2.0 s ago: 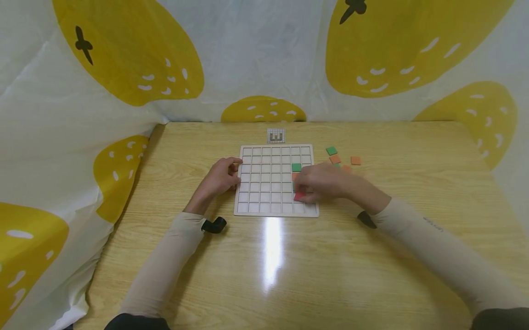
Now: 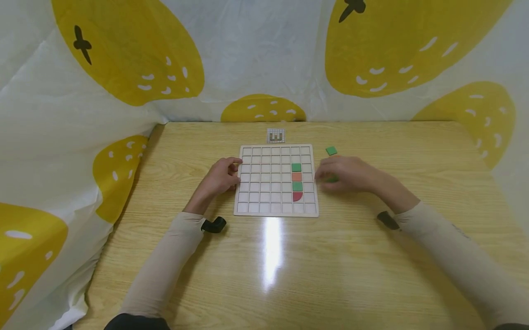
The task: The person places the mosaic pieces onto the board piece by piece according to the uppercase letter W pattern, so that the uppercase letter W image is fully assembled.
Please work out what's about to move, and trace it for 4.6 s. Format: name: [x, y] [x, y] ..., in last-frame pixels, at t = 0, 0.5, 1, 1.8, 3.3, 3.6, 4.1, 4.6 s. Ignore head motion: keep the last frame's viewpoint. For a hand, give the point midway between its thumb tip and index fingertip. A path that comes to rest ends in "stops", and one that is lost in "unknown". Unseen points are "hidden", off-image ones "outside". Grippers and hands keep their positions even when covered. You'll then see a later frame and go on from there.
right hand: [326, 184] [336, 175] [343, 170] stops

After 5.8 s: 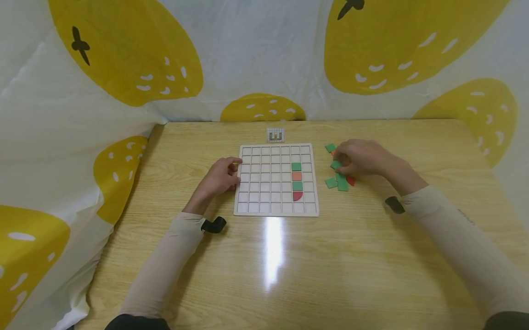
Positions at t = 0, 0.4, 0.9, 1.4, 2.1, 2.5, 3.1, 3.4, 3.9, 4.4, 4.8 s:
green square mosaic piece: [336, 165] [334, 163] [328, 164] [319, 166] [308, 173] [304, 176] [295, 184] [291, 190] [287, 195] stops
right hand: [344, 168] [342, 167] [335, 167] [327, 169] [316, 175] [310, 178] [301, 186] [296, 192] [294, 195] [294, 197] [305, 186]

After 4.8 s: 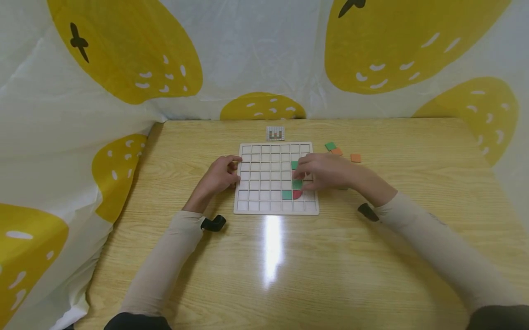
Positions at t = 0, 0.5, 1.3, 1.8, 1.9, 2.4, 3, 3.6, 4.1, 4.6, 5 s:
orange square mosaic piece: hidden hidden [346, 168] [341, 165] [341, 165] [341, 165] [336, 163] [317, 165] [303, 173] [293, 180] [286, 184]
right hand: [305, 185] [329, 174] [352, 168] [349, 168] [348, 167] [348, 166] [342, 166] [324, 167] [310, 175] [300, 181] [293, 186]

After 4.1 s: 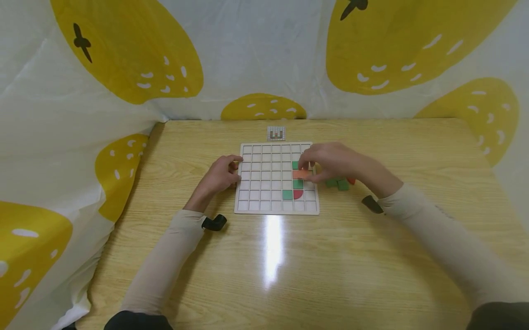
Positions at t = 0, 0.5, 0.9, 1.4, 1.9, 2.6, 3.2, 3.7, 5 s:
orange square mosaic piece: [304, 174] [293, 181] [287, 185] [279, 191] [277, 195] stops
right hand: [311, 176] [301, 182] [293, 187] [285, 193] [285, 195] [305, 181] [332, 180] stops

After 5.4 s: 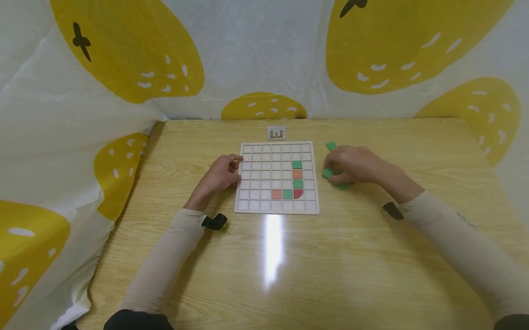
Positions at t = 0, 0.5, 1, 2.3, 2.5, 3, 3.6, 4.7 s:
green square mosaic piece: [327, 173] [322, 169] [310, 169] [287, 177] [284, 179] [280, 182] stops
right hand: [335, 177] [329, 171] [316, 170] [293, 180] [290, 181] [286, 183] [283, 184] [306, 173]

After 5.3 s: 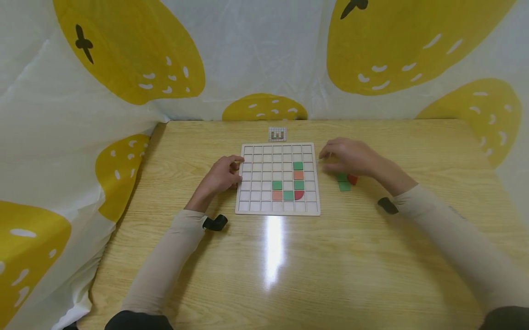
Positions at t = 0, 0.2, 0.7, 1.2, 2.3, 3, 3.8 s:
orange square mosaic piece: hidden hidden [339, 153] [337, 155] [335, 157] [335, 158] [325, 159]
right hand: [329, 164] [335, 162] [345, 158] [346, 156] [342, 158] [343, 161] [332, 161]

